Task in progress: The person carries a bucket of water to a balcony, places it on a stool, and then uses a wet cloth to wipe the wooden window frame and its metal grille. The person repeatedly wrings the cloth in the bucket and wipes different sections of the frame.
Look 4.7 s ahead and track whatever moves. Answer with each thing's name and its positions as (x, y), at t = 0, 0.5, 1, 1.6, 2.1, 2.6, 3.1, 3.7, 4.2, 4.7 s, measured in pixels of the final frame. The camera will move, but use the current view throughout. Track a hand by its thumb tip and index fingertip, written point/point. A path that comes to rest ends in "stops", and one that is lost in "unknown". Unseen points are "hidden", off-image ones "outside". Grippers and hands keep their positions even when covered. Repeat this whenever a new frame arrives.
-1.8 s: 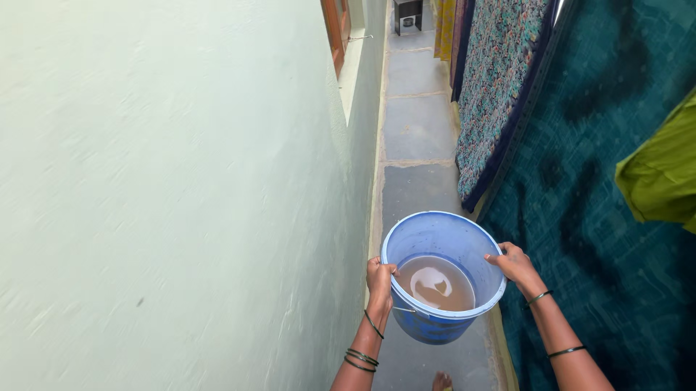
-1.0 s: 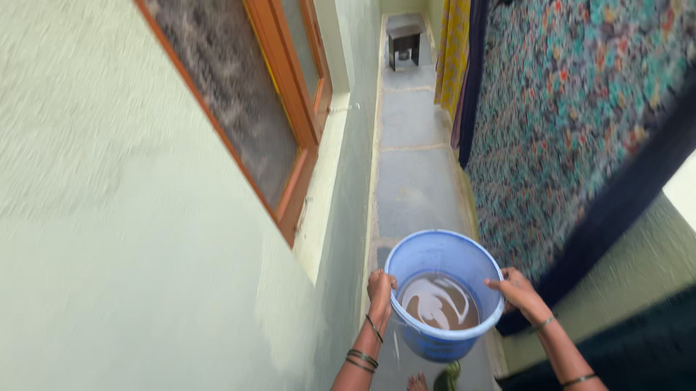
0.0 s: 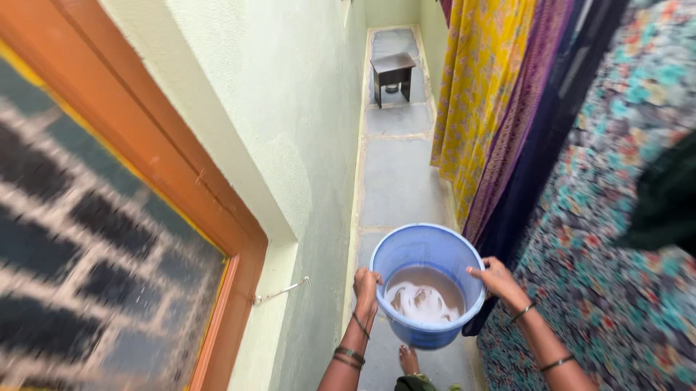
blue plastic bucket: (426, 285) (411, 151) (396, 86) (390, 38) (393, 21) (391, 10) stops
left hand: (378, 280)/(376, 276) (377, 158)/(375, 156) (371, 98)/(369, 98) (370, 46)/(368, 48) (376, 29)/(374, 33) (377, 17)/(375, 20) (380, 28)/(379, 28) (383, 24)/(379, 26) outside outside
right hand: (468, 268)/(477, 265) (441, 143)/(448, 146) (418, 78)/(423, 83) (410, 36)/(415, 40) (409, 18)/(413, 22) (403, 8)/(406, 12) (402, 17)/(403, 18) (401, 19)/(403, 16) outside outside

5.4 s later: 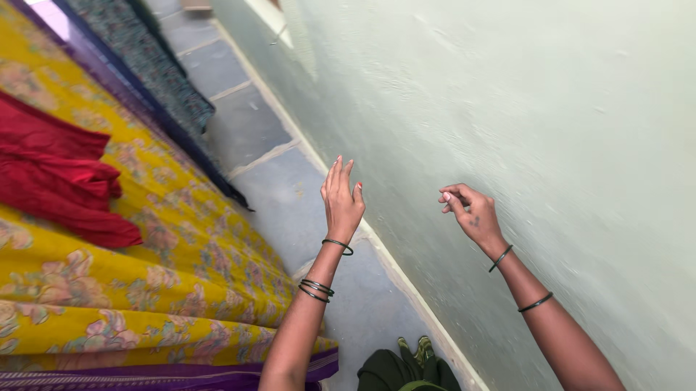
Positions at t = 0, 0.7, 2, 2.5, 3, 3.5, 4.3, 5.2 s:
left hand: (357, 186)/(349, 163) (201, 75)/(188, 60) outside outside outside outside outside outside
right hand: (447, 195)/(442, 194) (263, 41)/(262, 41) outside outside outside outside outside outside

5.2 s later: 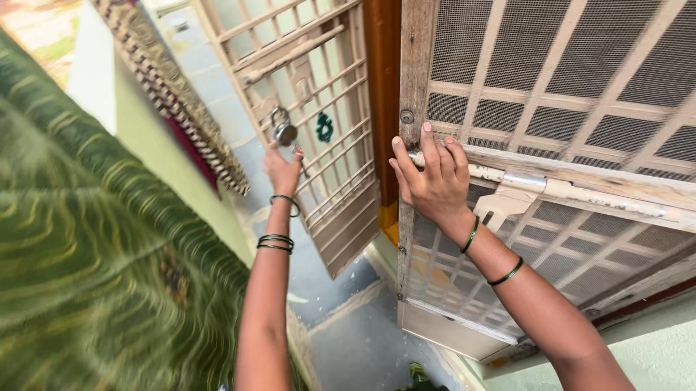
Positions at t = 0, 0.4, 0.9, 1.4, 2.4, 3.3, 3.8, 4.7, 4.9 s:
mesh grille door panel with long slide bolt: (527, 201) (531, 173) (534, 167) (540, 164) (549, 150) (518, 140) (526, 137) (533, 140) (533, 140)
mesh grille door panel with padlock: (313, 125) (305, 109) (306, 106) (342, 110) (400, 83) (385, 74) (389, 66) (408, 60) (408, 60)
left hand: (299, 153)/(273, 145) (272, 99)/(234, 96) (276, 112)/(259, 118) (347, 144)/(334, 137) (455, 128)/(435, 121) (449, 125)/(436, 122) (458, 122)/(439, 119) (560, 268)/(575, 264) outside
right hand: (396, 160)/(398, 139) (435, 106)/(439, 85) (469, 88)/(464, 65) (481, 86)/(476, 64) (475, 73)/(473, 51) (433, 87)/(471, 40) (449, 83)/(471, 40) (567, 268)/(579, 251) outside

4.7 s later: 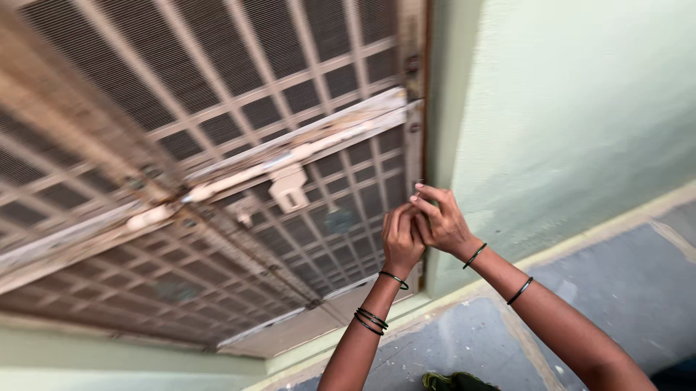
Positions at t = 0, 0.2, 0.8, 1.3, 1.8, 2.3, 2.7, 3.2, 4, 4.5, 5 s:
left hand: (415, 215)/(416, 204) (535, 196)/(549, 185) outside outside outside outside outside outside outside outside outside
right hand: (417, 211)/(414, 197) (544, 188)/(557, 169) outside outside outside outside outside outside outside outside outside

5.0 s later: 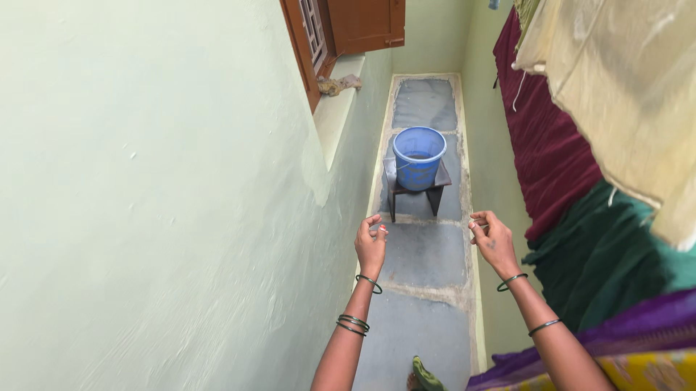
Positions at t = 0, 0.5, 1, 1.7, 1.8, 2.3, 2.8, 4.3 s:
yellowish-beige cloth rag: (339, 84) (339, 84) (339, 84) (339, 84) (339, 84) (331, 82) outside hidden
left hand: (382, 227)/(378, 217) (396, 136)/(392, 130) (370, 101)/(366, 96) (350, 99)/(335, 97) (352, 108)/(332, 107) (356, 115)/(332, 113) (358, 119)/(332, 112) (405, 139)/(399, 132)
right hand: (471, 222)/(473, 217) (468, 122)/(469, 121) (429, 75)/(428, 75) (400, 48)/(400, 49) (379, 58)/(381, 59) (347, 87)/(343, 76) outside (404, 160)/(406, 154)

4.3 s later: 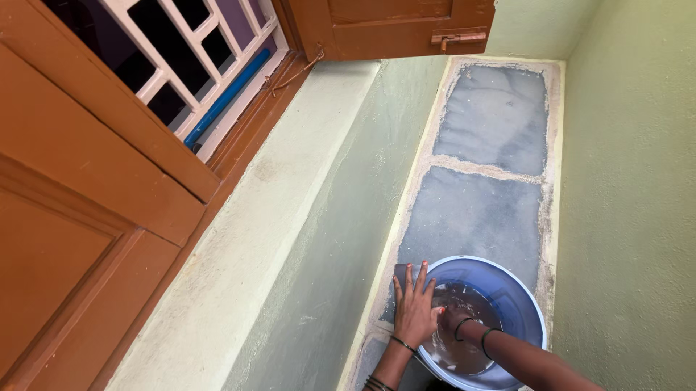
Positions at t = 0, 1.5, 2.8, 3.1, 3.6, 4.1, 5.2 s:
yellowish-beige cloth rag: hidden (530, 304) (505, 316) (506, 324) (522, 344) (510, 335) (552, 313)
left hand: (440, 310)/(430, 280) (514, 298)/(496, 257) (497, 327)/(501, 301) (478, 293)/(465, 287) (496, 285)/(494, 282) (500, 287)/(492, 285) (511, 243)/(520, 228)
right hand: (433, 317)/(441, 294) (552, 313)/(532, 292) (519, 273)/(491, 289) (494, 298)/(481, 299) (512, 313)/(493, 321) (489, 331)/(492, 337) (535, 277)/(511, 284)

